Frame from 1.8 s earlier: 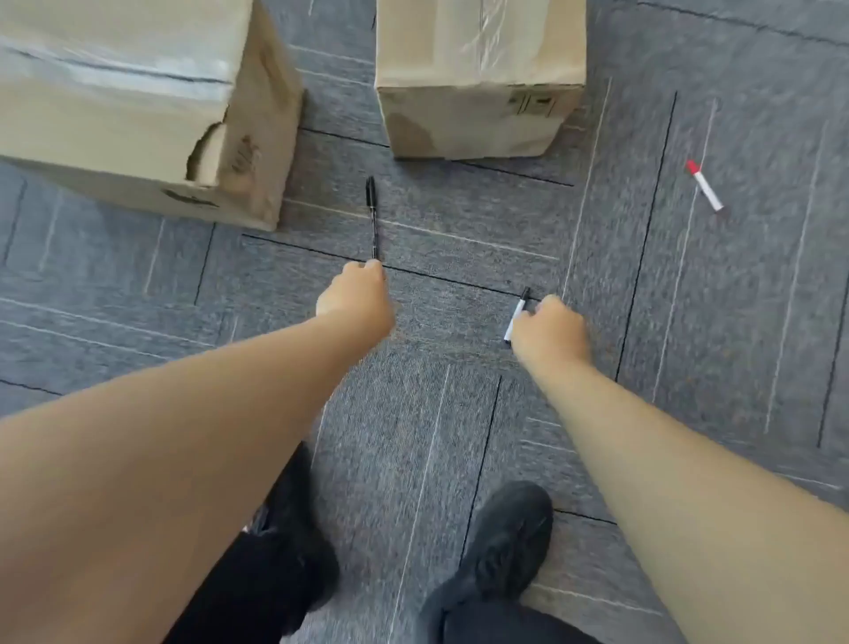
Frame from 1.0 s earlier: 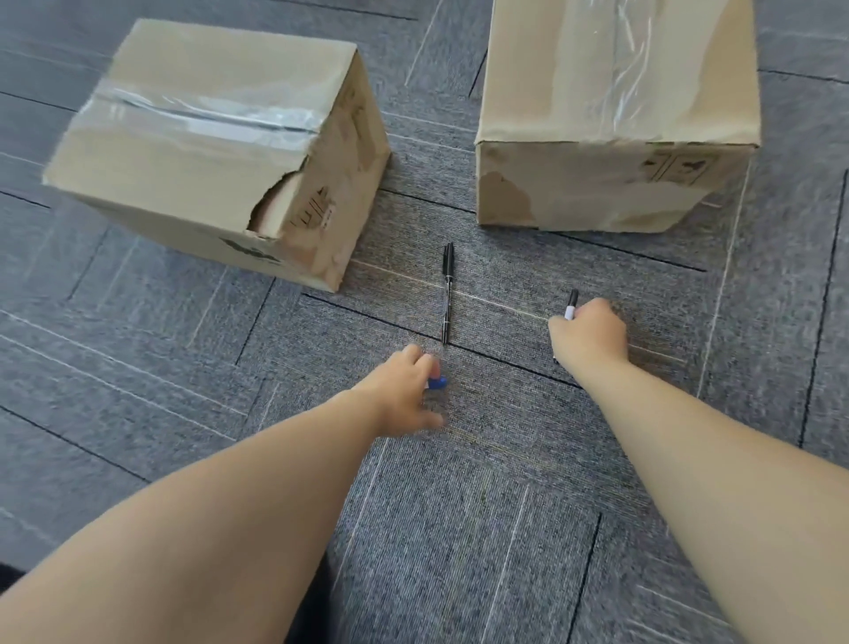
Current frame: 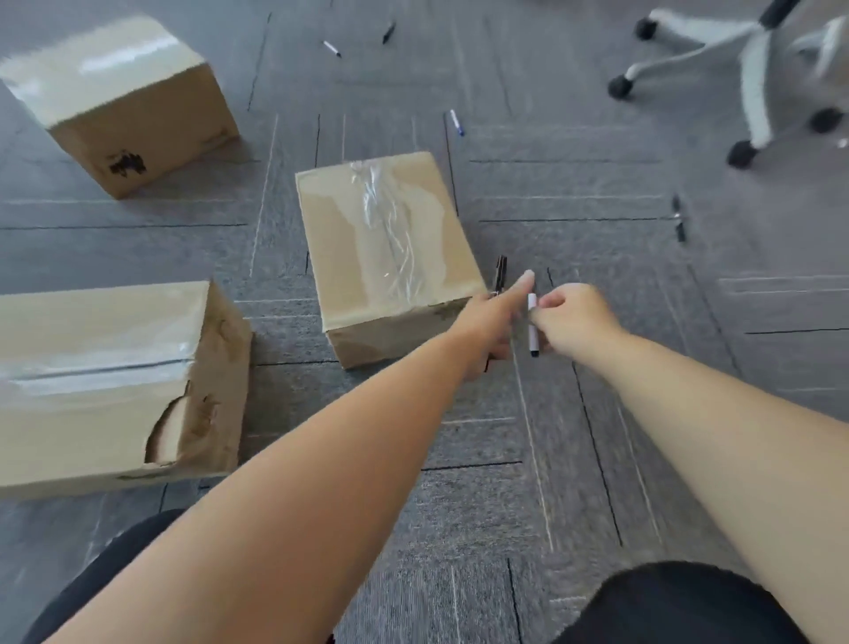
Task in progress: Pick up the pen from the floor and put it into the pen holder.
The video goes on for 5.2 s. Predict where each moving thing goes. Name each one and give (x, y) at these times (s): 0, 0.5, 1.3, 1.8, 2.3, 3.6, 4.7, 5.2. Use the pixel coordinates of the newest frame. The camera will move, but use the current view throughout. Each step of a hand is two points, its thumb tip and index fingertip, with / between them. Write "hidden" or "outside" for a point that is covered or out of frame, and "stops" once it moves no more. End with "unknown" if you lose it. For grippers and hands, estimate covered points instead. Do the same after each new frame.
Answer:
black pen: (497, 285) (541, 219) (596, 233) (711, 84) (677, 126) (448, 68) (398, 142) (401, 9)
white marker with blue cap: hidden hidden hidden hidden hidden (445, 89) (393, 158) (390, 28)
white marker with black cap: (533, 324) (566, 303) (600, 282) (697, 150) hidden hidden hidden hidden
white marker with red cap: (602, 325) (602, 325) (607, 241) (695, 102) (669, 138) hidden (391, 160) hidden
white marker with blue cap: (456, 122) (456, 122) (456, 122) (456, 122) (456, 122) (456, 122) (460, 123) (464, 45)
clear pen with black cap: hidden hidden (399, 189) (399, 189) (399, 189) (399, 189) (436, 169) (422, 60)
left hand: (530, 281)/(520, 307) (551, 230)/(547, 239) (598, 232)/(603, 256) (704, 100)/(713, 110) (681, 139)/(687, 153) (450, 81)/(459, 95) (405, 150)/(402, 165) (407, 41)/(410, 37)
right hand: (526, 312)/(531, 325) (694, 339)/(680, 351) (615, 252)/(619, 260) (761, 180)/(756, 196) (687, 226)/(695, 231) (490, 61)/(500, 68) (455, 114)/(448, 114) (469, 48)/(470, 54)

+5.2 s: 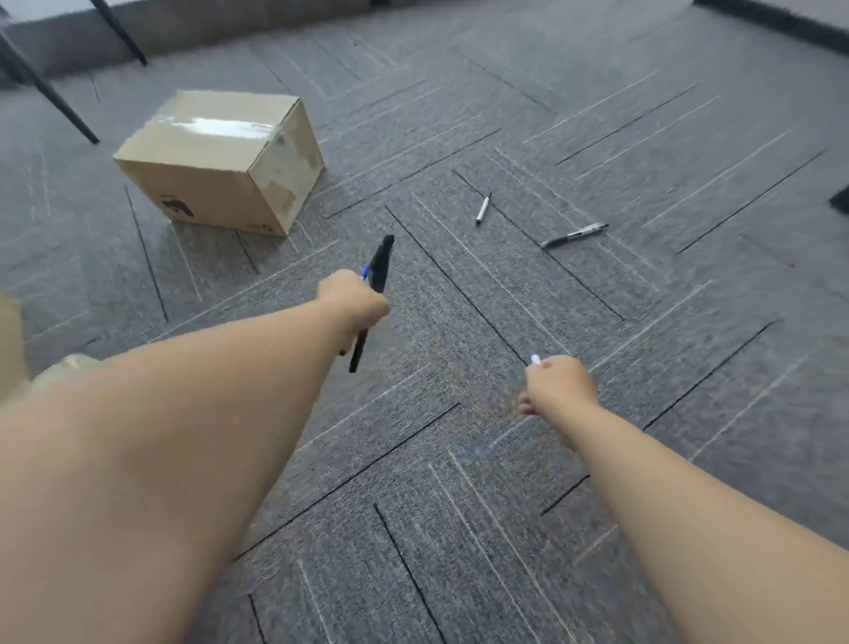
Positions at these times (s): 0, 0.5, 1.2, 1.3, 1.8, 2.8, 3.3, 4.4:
black pen: (379, 270) (495, 162) (493, 190) (487, 194) (624, 94) hidden hidden hidden
white marker with blue cap: (366, 276) (480, 167) (484, 190) (479, 193) hidden hidden hidden hidden
white marker with blue cap: (536, 361) (555, 293) (572, 232) (577, 232) (719, 120) hidden hidden hidden
white marker with black cap: (483, 208) (488, 203) (496, 195) (493, 196) hidden hidden hidden hidden
black and clear pen: (574, 236) (574, 236) (578, 216) (576, 223) (706, 147) hidden hidden hidden
left hand: (378, 307)/(365, 310) (482, 191)/(472, 189) (500, 198)/(483, 201) (494, 202)/(478, 201) (656, 117)/(636, 128) unknown
right hand: (533, 374)/(525, 384) (624, 253)/(617, 265) (569, 230)/(577, 234) (577, 239)/(583, 238) (698, 129)/(696, 126) unknown

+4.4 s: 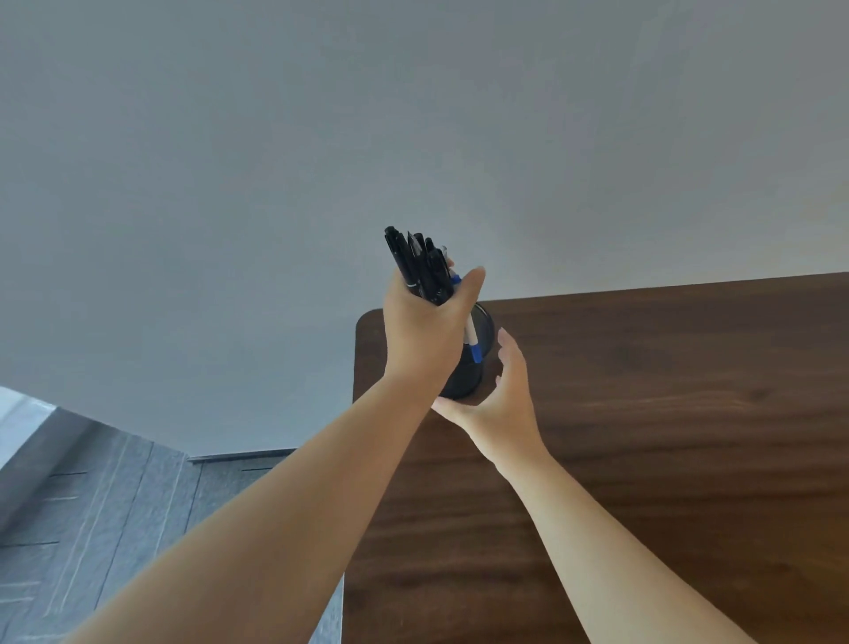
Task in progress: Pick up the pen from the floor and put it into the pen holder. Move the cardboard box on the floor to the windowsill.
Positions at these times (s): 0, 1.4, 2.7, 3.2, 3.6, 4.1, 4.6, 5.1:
left hand: (478, 268)/(456, 273) (403, 253)/(434, 282) (211, 323)/(256, 303) unknown
right hand: (423, 404)/(490, 329) (404, 380)/(449, 328) (404, 454)/(440, 394) unknown

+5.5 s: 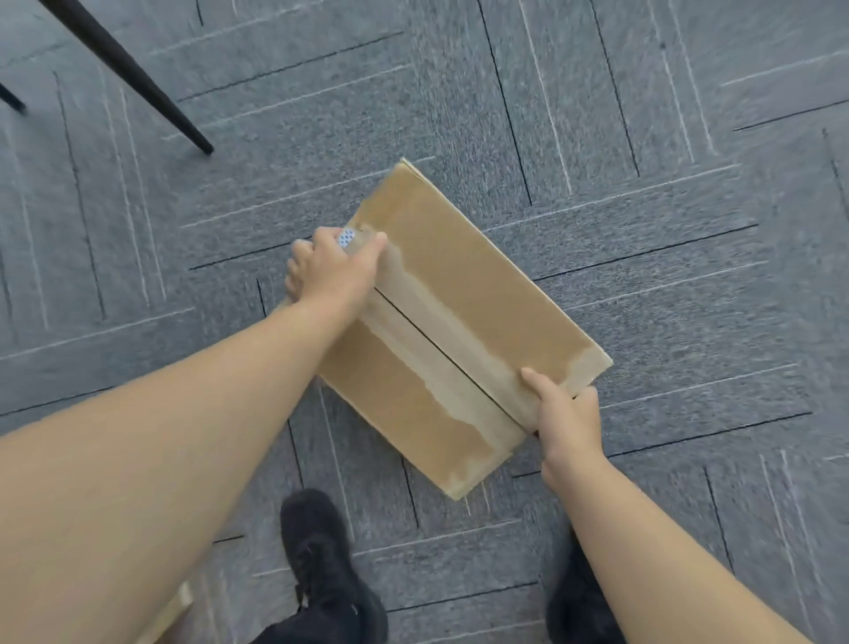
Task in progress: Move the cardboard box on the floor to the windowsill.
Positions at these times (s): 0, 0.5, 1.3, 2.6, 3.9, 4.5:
small taped cardboard box: (444, 329) hidden hidden hidden outside outside

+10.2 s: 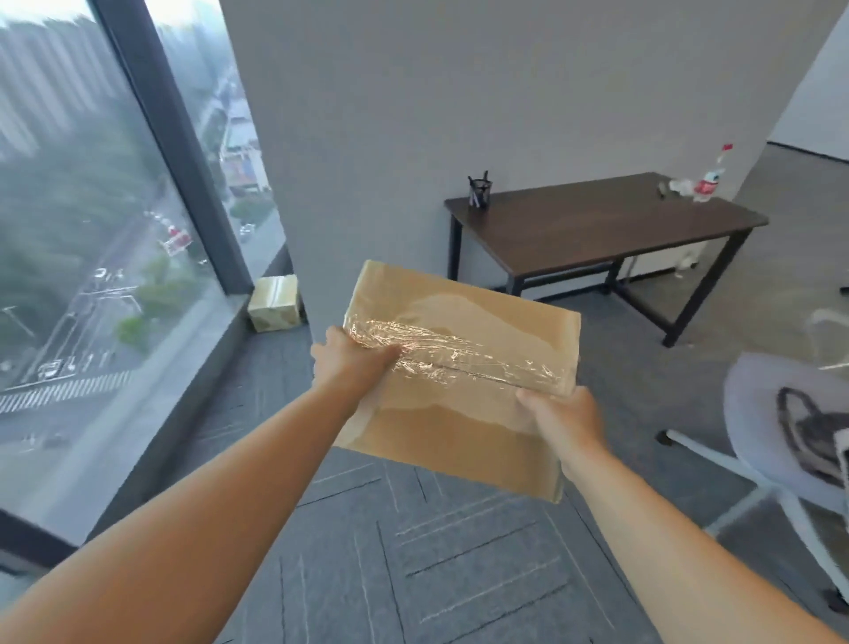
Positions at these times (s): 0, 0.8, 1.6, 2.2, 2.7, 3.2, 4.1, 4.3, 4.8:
cardboard box with crinkled clear tape: (462, 378) (273, 286) (217, 241) (227, 225) (253, 245) (260, 263) (261, 267) (256, 260) (223, 198)
left hand: (401, 343)/(357, 339) (227, 278)/(211, 298) (189, 247)/(187, 261) (208, 237)/(206, 242) (242, 262)/(246, 269) (253, 278)/(255, 281) (254, 278)/(256, 280) (245, 271)/(249, 273) (211, 184)/(218, 186)
right hand: (513, 388)/(540, 392) (304, 265)/(323, 267) (235, 219)/(244, 211) (236, 202)/(243, 203) (249, 228)/(252, 227) (259, 254)/(261, 251) (259, 260)/(264, 251) (256, 251)/(260, 242) (247, 183)/(259, 182)

